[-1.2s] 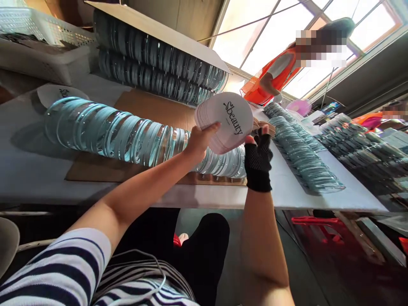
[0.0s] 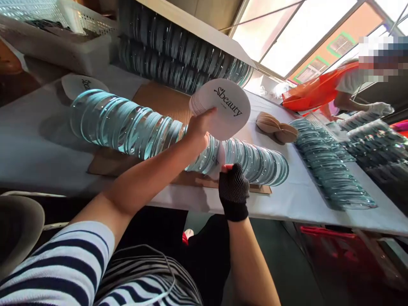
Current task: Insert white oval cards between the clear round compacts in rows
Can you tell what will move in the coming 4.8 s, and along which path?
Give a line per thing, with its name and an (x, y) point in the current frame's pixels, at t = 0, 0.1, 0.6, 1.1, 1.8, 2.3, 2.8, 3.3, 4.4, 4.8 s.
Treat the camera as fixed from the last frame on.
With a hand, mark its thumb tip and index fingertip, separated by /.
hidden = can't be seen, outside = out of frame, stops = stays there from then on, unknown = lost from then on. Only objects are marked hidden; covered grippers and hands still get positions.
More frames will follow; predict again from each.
stack of white oval cards: (221, 109) (217, 109) (229, 114) (218, 111) (206, 104) (208, 105) outside (58, 114) (218, 111) (215, 102)
white oval card: hidden hidden hidden (287, 132) (200, 160) hidden hidden hidden hidden hidden
row of clear round compacts: (182, 143) (182, 143) (182, 143) (182, 143) (182, 143) (182, 143) (208, 153) (217, 154) (217, 151) (217, 149)
left hand: (216, 107)/(211, 101) (214, 107)/(209, 100) (226, 113)/(220, 106) (218, 111)/(213, 107) (198, 102)/(196, 97) (197, 103)/(196, 96) (23, 89)/(3, 68) (64, 122)/(63, 113) (213, 107)/(211, 99) (212, 104)/(204, 95)
right hand: (223, 167)/(222, 169) (217, 164)/(216, 167) (253, 152)/(248, 147) (269, 156)/(268, 147) (208, 164)/(208, 164) (191, 165)/(187, 154) (194, 171)/(196, 170) (208, 162)/(204, 170) (205, 147)/(211, 149) (207, 156)/(211, 166)

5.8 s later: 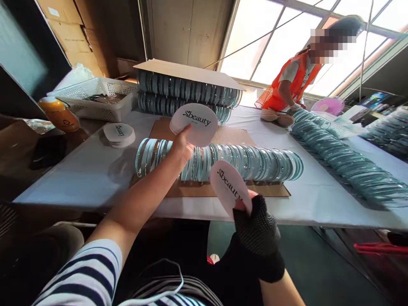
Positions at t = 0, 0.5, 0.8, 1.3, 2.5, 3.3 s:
stack of white oval cards: (194, 124) (197, 125) (196, 126) (197, 127) (177, 122) (179, 124)
white oval card: (230, 189) (213, 163) (210, 166) hidden hidden hidden
white oval card: hidden hidden hidden hidden (200, 167) (189, 163)
left hand: (192, 122)/(188, 117) (193, 126)/(189, 120) (192, 125)/(188, 120) (194, 127)/(189, 123) (173, 121)/(168, 114) (174, 123)/(171, 118)
right hand: (240, 197)/(244, 187) (219, 170)/(222, 168) (219, 167)/(219, 169) (207, 172)/(201, 167) (209, 171)/(209, 164) (192, 164)/(190, 167)

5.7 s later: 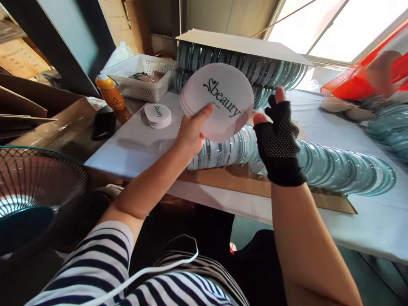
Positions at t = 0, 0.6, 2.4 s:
stack of white oval cards: (217, 101) (190, 98) (138, 148)
left hand: (209, 105)/(205, 92) (183, 94)/(181, 86) (140, 148)/(116, 123)

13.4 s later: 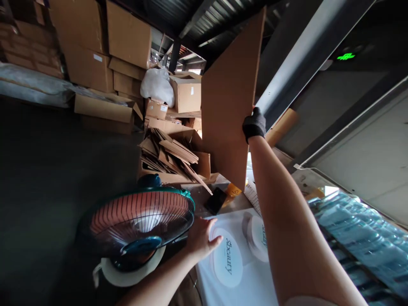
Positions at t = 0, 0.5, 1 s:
large cardboard sheet: (231, 102) (208, 123) (208, 128)
left hand: (221, 237)/(217, 220) (221, 239)/(220, 230) (222, 239)/(221, 231)
right hand: (248, 117)/(251, 108) (235, 140)/(236, 130) (227, 127)/(228, 119)

